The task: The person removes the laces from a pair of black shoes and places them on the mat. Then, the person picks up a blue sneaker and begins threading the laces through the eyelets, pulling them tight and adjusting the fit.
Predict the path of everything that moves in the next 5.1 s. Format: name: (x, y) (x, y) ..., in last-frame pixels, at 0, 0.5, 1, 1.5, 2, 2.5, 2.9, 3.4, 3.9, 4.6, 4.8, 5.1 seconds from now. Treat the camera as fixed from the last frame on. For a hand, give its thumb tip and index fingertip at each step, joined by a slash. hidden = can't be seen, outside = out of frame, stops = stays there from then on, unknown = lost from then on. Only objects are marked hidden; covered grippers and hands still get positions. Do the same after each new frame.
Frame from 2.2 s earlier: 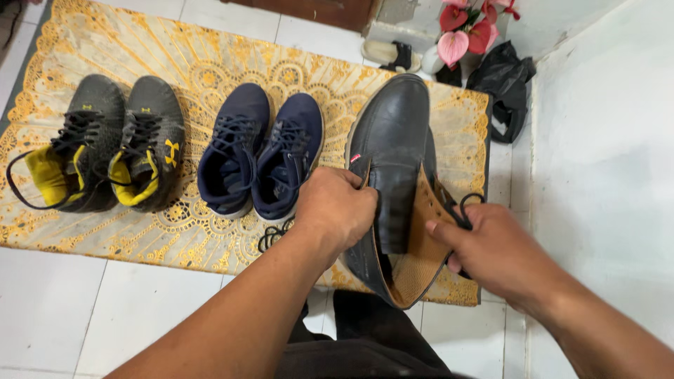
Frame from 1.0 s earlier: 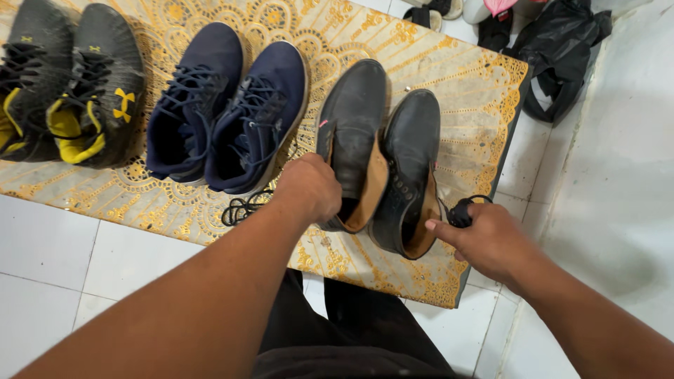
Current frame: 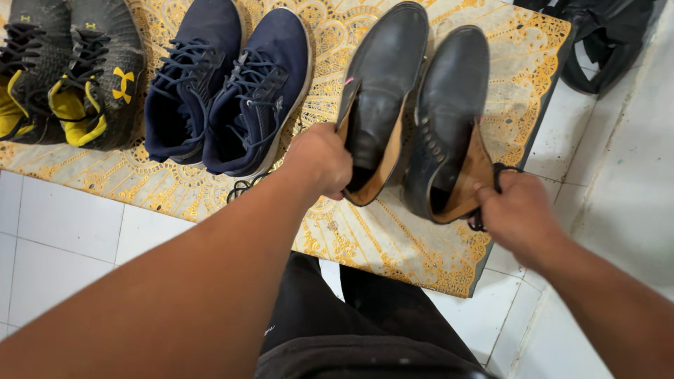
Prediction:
black leather boot: (379, 100) (372, 106) (373, 108) (336, 138) stops
black leather boot: (451, 124) (435, 136) (437, 136) (428, 148) stops
black shoelace: (495, 184) (488, 190) (504, 181) (444, 213) hidden (32, 370) outside outside (170, 342) (210, 310) (221, 299) (212, 286)
left hand: (344, 169)/(336, 156) (338, 183)/(334, 174) (349, 157)/(332, 152) (427, 57)/(460, 116) (371, 183)/(399, 161) (256, 161)/(286, 156) (305, 240)/(303, 232) (278, 281)/(295, 265) (252, 267)/(263, 258) (247, 242)/(257, 241) (255, 257)/(264, 242) (269, 252)/(275, 233)
right hand: (476, 185)/(479, 202) (466, 188)/(462, 202) (478, 176)/(477, 188) (534, 122)/(447, 113) (435, 181)/(355, 171) (411, 226)/(394, 208) (321, 246)/(310, 233) (303, 280)/(301, 258) (334, 263)/(338, 255) (336, 265)/(339, 245) (339, 258)/(344, 237) (332, 249)/(331, 232)

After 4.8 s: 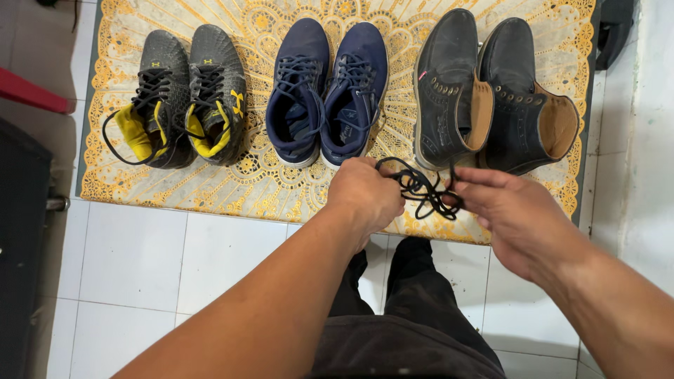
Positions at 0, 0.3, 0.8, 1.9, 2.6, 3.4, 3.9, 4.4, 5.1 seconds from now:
black shoelace: (423, 191) (419, 178) (404, 176) (397, 177) stops
left hand: (394, 197)/(394, 186) (403, 192)/(398, 180) (380, 192)/(389, 187) (467, 152)/(459, 170) (442, 131)/(439, 143) (428, 122)/(409, 127) (375, 72)/(380, 103) (375, 84)/(381, 111) (388, 96)/(390, 117)
right hand: (463, 188)/(456, 177) (463, 175)/(449, 169) (476, 161)/(459, 161) (545, 104)/(482, 118) (547, 63)/(472, 90) (535, 70)/(462, 97) (535, 65)/(463, 99) (514, 95)/(459, 124) (519, 117)/(467, 142)

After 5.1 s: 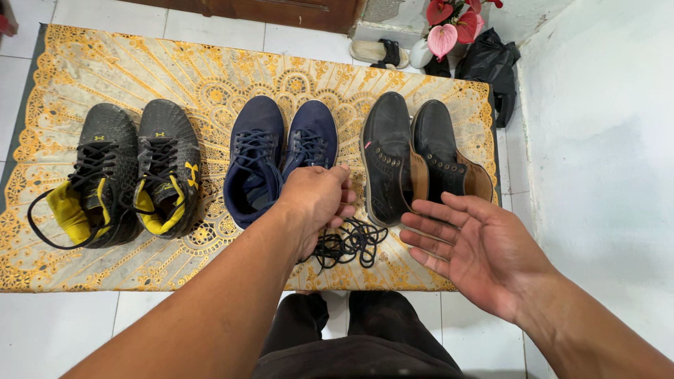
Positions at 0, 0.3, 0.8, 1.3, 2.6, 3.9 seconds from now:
left hand: (345, 169)/(348, 187) (341, 169)/(345, 187) (339, 174)/(342, 192) (342, 178)/(347, 194) (333, 187)/(337, 201) (319, 201)/(324, 217)
right hand: (449, 190)/(413, 207) (443, 187)/(410, 205) (437, 191)/(407, 208) (439, 197)/(411, 212) (434, 204)/(406, 218) (423, 213)/(398, 228)

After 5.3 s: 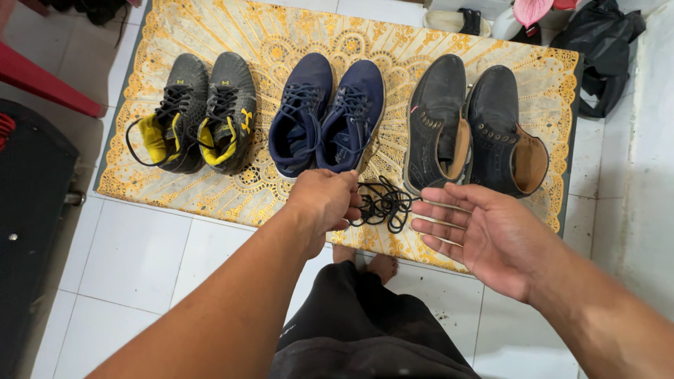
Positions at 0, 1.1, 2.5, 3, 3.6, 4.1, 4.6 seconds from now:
navy blue sneaker: (351, 117) (351, 117) (350, 107) (352, 106) (354, 101) (376, 80) (403, 76)
left hand: (354, 172)/(357, 192) (352, 151)/(346, 158) (351, 155)/(339, 160) (340, 159)/(339, 135) (358, 143)/(352, 124) (373, 123)/(370, 98) (393, 124)/(389, 85)
right hand: (452, 179)/(423, 194) (441, 165)/(417, 182) (422, 145)/(406, 165) (420, 152)/(405, 172) (411, 136)/(399, 161) (386, 123)/(411, 147) (419, 130)/(440, 137)

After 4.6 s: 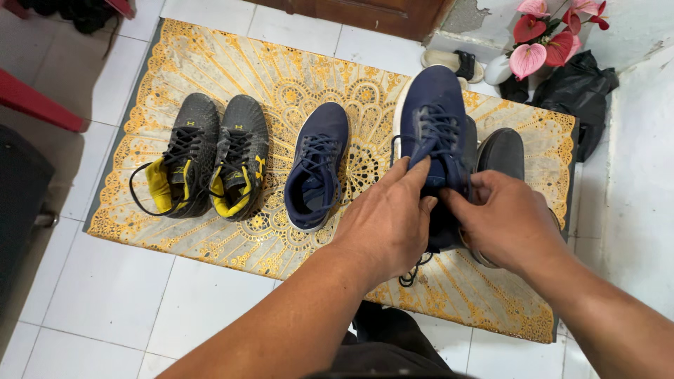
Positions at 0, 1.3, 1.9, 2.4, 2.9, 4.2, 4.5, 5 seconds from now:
navy blue sneaker: (434, 147) (461, 171) (457, 199) (461, 195) (464, 205) (459, 214) (464, 224) (466, 216)
left hand: (429, 199)/(421, 156) (454, 233)/(452, 179) (444, 203)/(423, 188) (470, 194)/(483, 175) (491, 203)/(484, 189) (473, 216)/(475, 206) (486, 213)/(492, 201) (501, 212)/(510, 198)
right hand: (444, 196)/(460, 200) (481, 195)/(500, 208) (479, 200)/(500, 221) (487, 198)/(504, 232) (489, 201)/(496, 234) (479, 211)/(495, 230) (489, 221)/(501, 237) (487, 214)/(504, 227)

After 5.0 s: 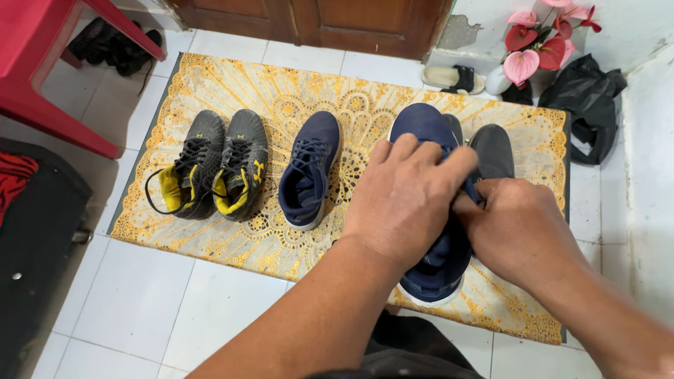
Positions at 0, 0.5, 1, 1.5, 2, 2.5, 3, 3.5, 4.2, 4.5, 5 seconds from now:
navy blue sneaker: (432, 202) (415, 194) (406, 181) (405, 182) (407, 177) (413, 179) (409, 182) (407, 181) (408, 175) (408, 174) (413, 167)
left hand: (452, 189)/(457, 175) (426, 155)/(428, 155) (399, 140)/(400, 121) (396, 131)/(388, 131) (409, 154)/(406, 141) (399, 147)/(394, 125) (390, 145)/(382, 146) (393, 138)/(384, 140) (395, 140)/(385, 137) (406, 161)/(401, 140) (388, 145)/(382, 137)
right hand: (454, 201)/(476, 214) (442, 183)/(465, 210) (433, 169)/(450, 190) (430, 165)/(455, 187) (435, 159)/(463, 188) (446, 164)/(472, 190) (444, 165)/(469, 192) (440, 161)/(468, 188) (441, 155)/(468, 181) (442, 154)/(464, 178) (449, 151)/(462, 159)

